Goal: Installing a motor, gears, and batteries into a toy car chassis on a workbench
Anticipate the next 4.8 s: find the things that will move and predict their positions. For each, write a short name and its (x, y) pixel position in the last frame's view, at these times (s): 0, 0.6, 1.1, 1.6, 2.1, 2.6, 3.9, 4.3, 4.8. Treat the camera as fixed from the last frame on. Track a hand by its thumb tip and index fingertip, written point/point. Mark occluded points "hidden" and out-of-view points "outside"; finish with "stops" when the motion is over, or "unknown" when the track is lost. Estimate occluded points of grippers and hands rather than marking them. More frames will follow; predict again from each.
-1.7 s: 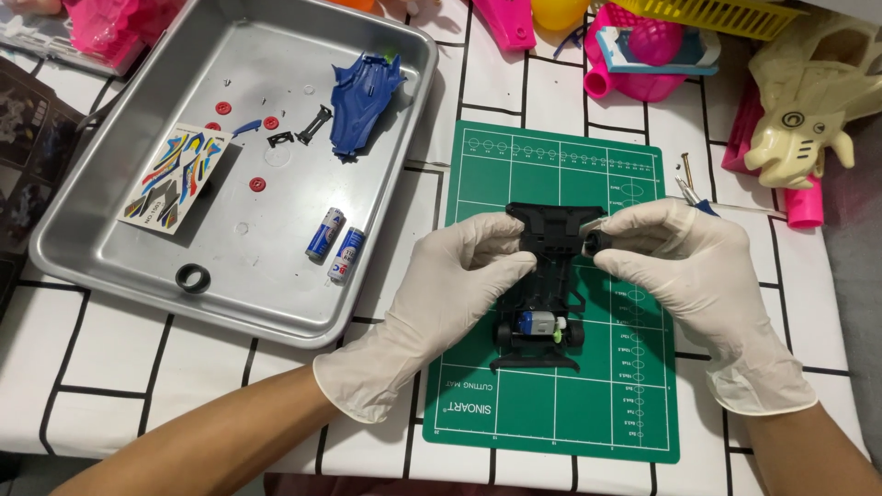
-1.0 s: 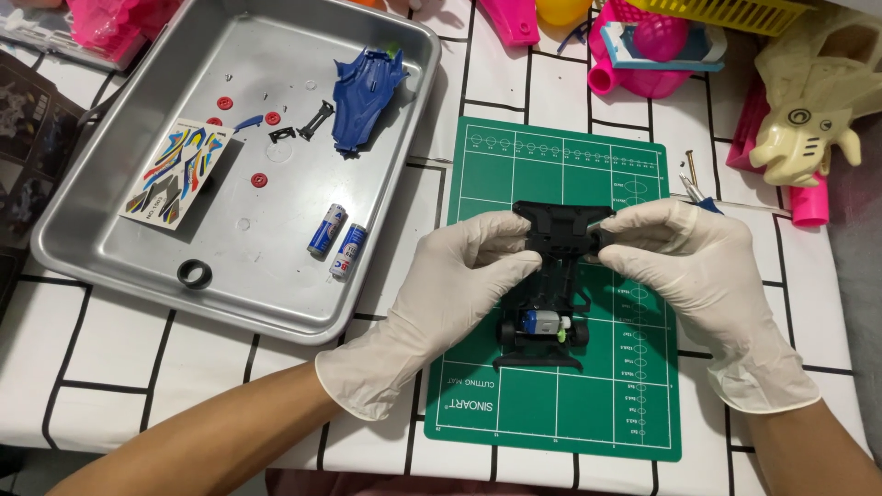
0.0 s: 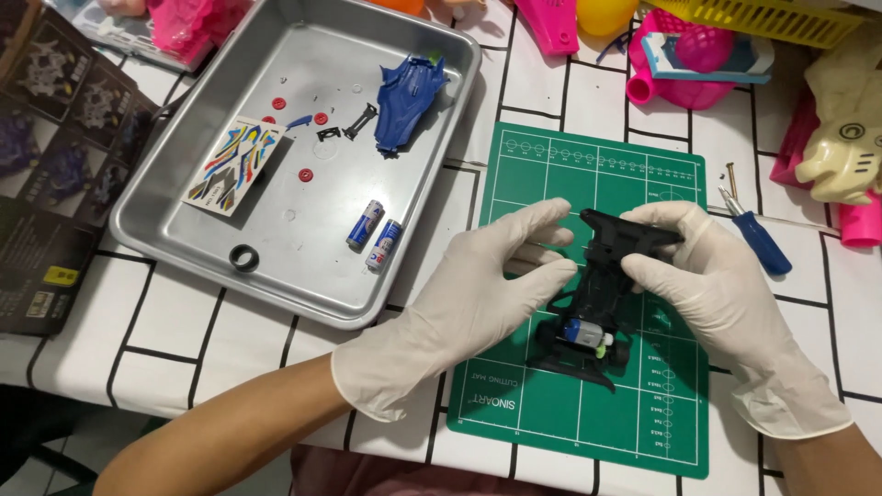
colorful sticker sheet: (234, 165) (233, 136) (243, 151) (253, 165) stops
black wheel hub: hidden (255, 175) (255, 169) (562, 243) (576, 246) (572, 253) (572, 252) (570, 259) (569, 261)
left hand: (567, 271)/(565, 203) (236, 188)/(234, 155) (257, 181)/(250, 164) (564, 259)/(584, 234) (575, 258)/(583, 233) (566, 262)/(578, 238) (574, 265)/(576, 240) (571, 272)/(573, 244) (575, 275)/(573, 250)
right hand: (624, 259)/(623, 224) (631, 252)/(629, 215) (631, 251)/(625, 215) (638, 248)/(635, 216) (639, 240)/(620, 224) (631, 250)/(620, 225) (631, 256)/(619, 227) stops

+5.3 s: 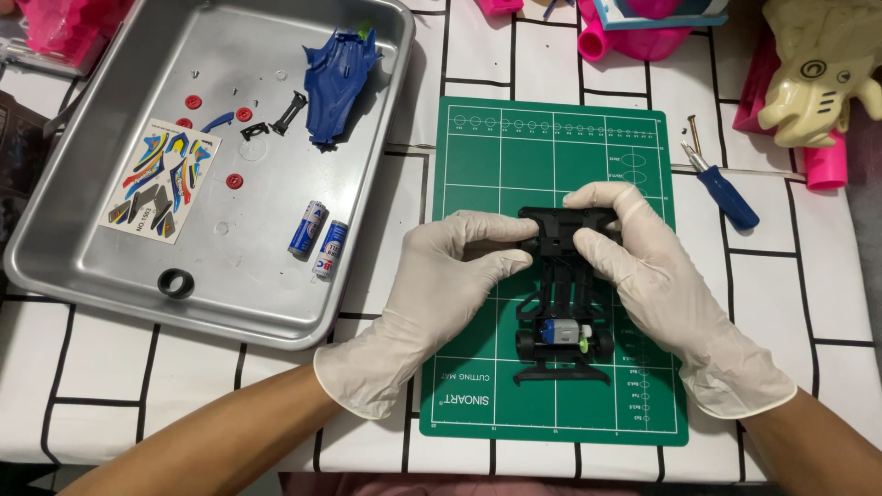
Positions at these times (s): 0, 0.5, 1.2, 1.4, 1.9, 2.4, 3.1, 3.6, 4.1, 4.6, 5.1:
left hand: (530, 258)/(529, 227) (518, 245)/(523, 217) (521, 245)/(523, 224) (518, 249)/(523, 224) (516, 249)/(517, 225) (516, 250)/(520, 226) (516, 243)/(521, 227) (516, 244)/(521, 232) (519, 248)/(519, 233) (518, 245)/(523, 226) (527, 254)/(516, 226)
right hand: (584, 237)/(567, 209) (596, 253)/(575, 202) (599, 253)/(577, 226) (598, 252)/(578, 232) (594, 256)/(572, 231) (595, 259)/(573, 229) (600, 245)/(579, 224) (597, 254)/(577, 227) (594, 254)/(576, 222) (598, 248)/(577, 218) (595, 254)/(583, 209)

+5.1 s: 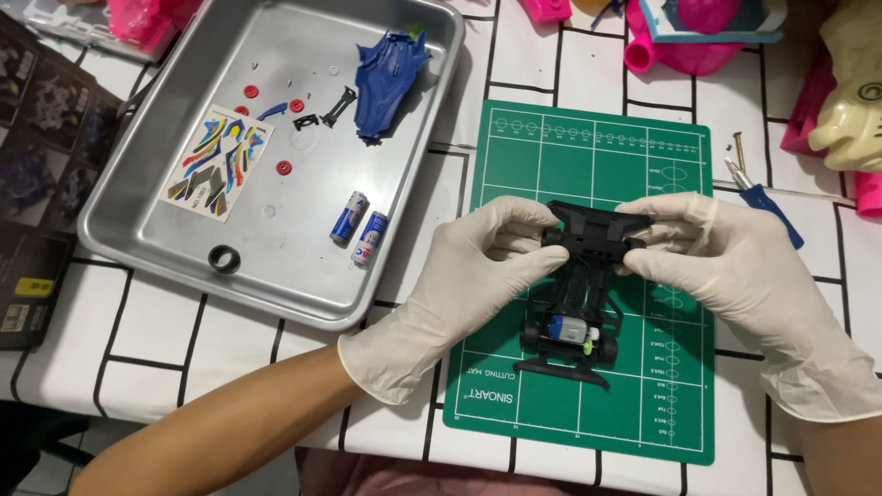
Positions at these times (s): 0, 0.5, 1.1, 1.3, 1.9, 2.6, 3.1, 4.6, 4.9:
black toy car chassis: (582, 291) (583, 288) (593, 289) (600, 291) (636, 288) (632, 285) (635, 287) (622, 297) (621, 298)
black wheel with tire: (635, 245) (647, 250) (663, 256) (669, 259) (706, 249) (703, 246) (705, 244) (687, 255) (686, 255)
black wheel hub: (553, 238) (558, 233) (569, 237) (579, 241) (610, 235) (607, 234) (607, 234) (594, 254) (593, 256)
black rubber tire: (225, 259) (225, 259) (225, 259) (225, 259) (222, 255) (219, 251) (569, 241) (583, 250) (582, 252)
left hand: (564, 256)/(555, 227) (532, 239)/(546, 197) (565, 253)/(559, 211) (575, 256)/(569, 221) (395, 225)/(385, 207) (219, 257)/(213, 234) (570, 266)/(577, 222) (573, 270)/(579, 232) (574, 273)/(577, 236)
right hand: (632, 261)/(621, 216) (635, 246)/(629, 213) (621, 258)/(610, 201) (610, 261)/(612, 200) (619, 247)/(642, 202) (616, 245)/(636, 210) (619, 244)/(635, 208) (597, 264)/(612, 228) (594, 266)/(608, 232)

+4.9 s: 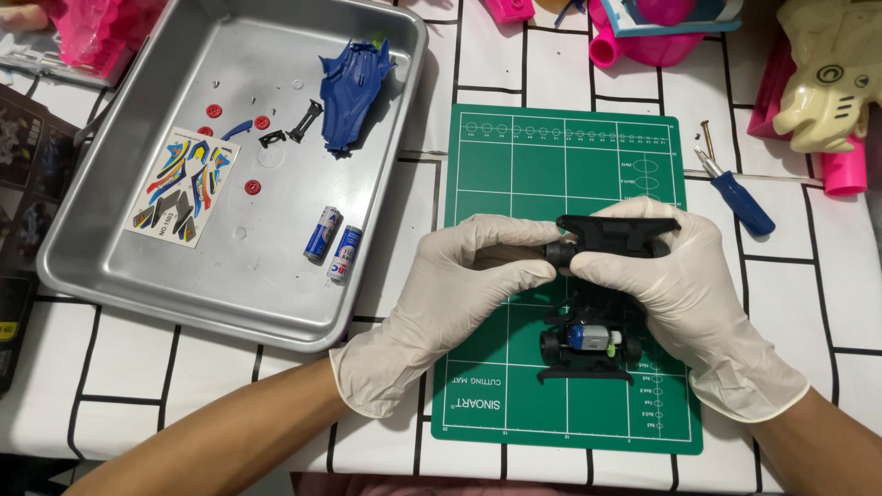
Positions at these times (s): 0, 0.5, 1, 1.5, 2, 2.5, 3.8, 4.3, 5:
left hand: (550, 275)/(550, 237) (551, 280)/(550, 240) (552, 277)/(552, 244) (555, 276)/(555, 245) (555, 281)/(554, 243) (555, 283)/(552, 244) (557, 292)/(552, 253) stops

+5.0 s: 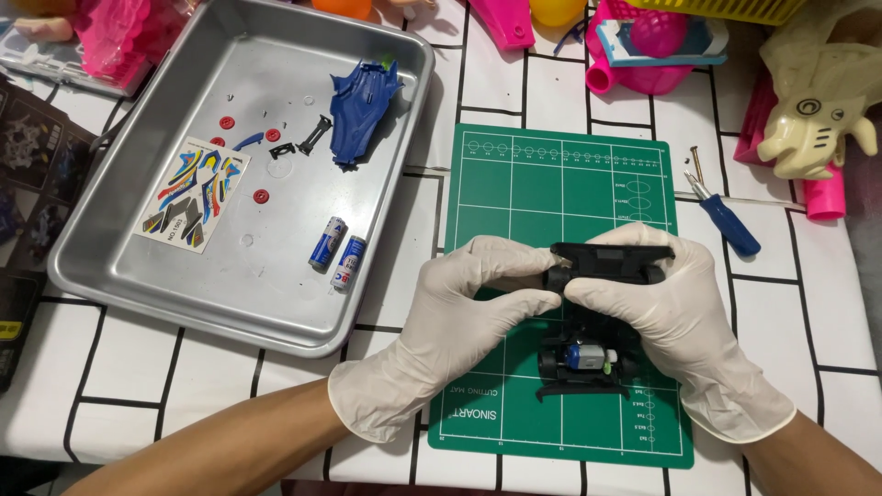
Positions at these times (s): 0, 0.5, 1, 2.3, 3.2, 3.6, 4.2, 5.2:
black toy car chassis: (595, 318) (595, 319) (594, 320) (592, 327) (598, 324) (584, 310) (561, 321) (551, 331)
black rubber tire: (557, 278) (556, 278) (556, 281) (554, 289) (561, 287) (546, 265) (527, 274) (519, 280)
left hand: (557, 304)/(551, 267) (552, 302)/(545, 265) (549, 301)/(547, 266) (550, 314)/(544, 278) (558, 310)/(553, 278) (545, 282)/(546, 254) (541, 282)/(537, 252) (542, 289)/(544, 253)
right hand: (569, 288)/(582, 259) (572, 288)/(582, 258) (569, 288)/(579, 261) (564, 298)/(578, 269) (576, 296)/(581, 260) (600, 252)/(574, 222) (583, 278)/(567, 224) (577, 292)/(560, 243)

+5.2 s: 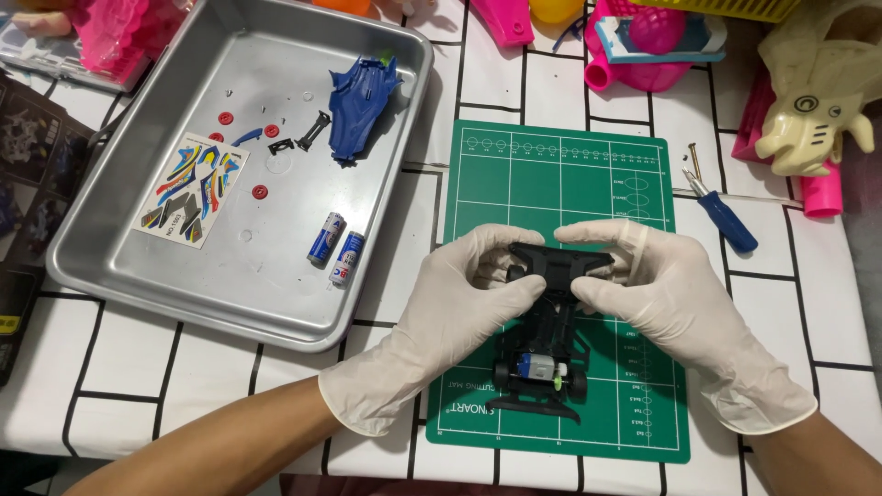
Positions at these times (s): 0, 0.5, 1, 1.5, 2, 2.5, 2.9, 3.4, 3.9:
black toy car chassis: (549, 327) (546, 321) (543, 318) (541, 308) (541, 304) stops
black wheel with tire: hidden hidden (593, 273) (586, 261) (585, 258) (584, 255) (583, 255) (581, 252) (577, 248)
black rubber tire: (517, 276) (513, 275) (511, 269) (507, 258) (509, 254) (507, 251) stops
left hand: (540, 284)/(542, 249) (523, 292)/(540, 236) (521, 287)/(534, 230) (517, 275)/(526, 213) (494, 275)/(523, 214) (496, 262)/(521, 210) (508, 262)/(519, 209) (491, 266)/(518, 207) (511, 281)/(526, 221)
right hand: (575, 288)/(558, 239) (571, 287)/(560, 233) (568, 288)/(560, 236) (575, 280)/(570, 221) (584, 272)/(575, 219) (590, 264)/(575, 217) (591, 263)/(576, 217) (592, 258)/(578, 213) (581, 247)/(583, 218)

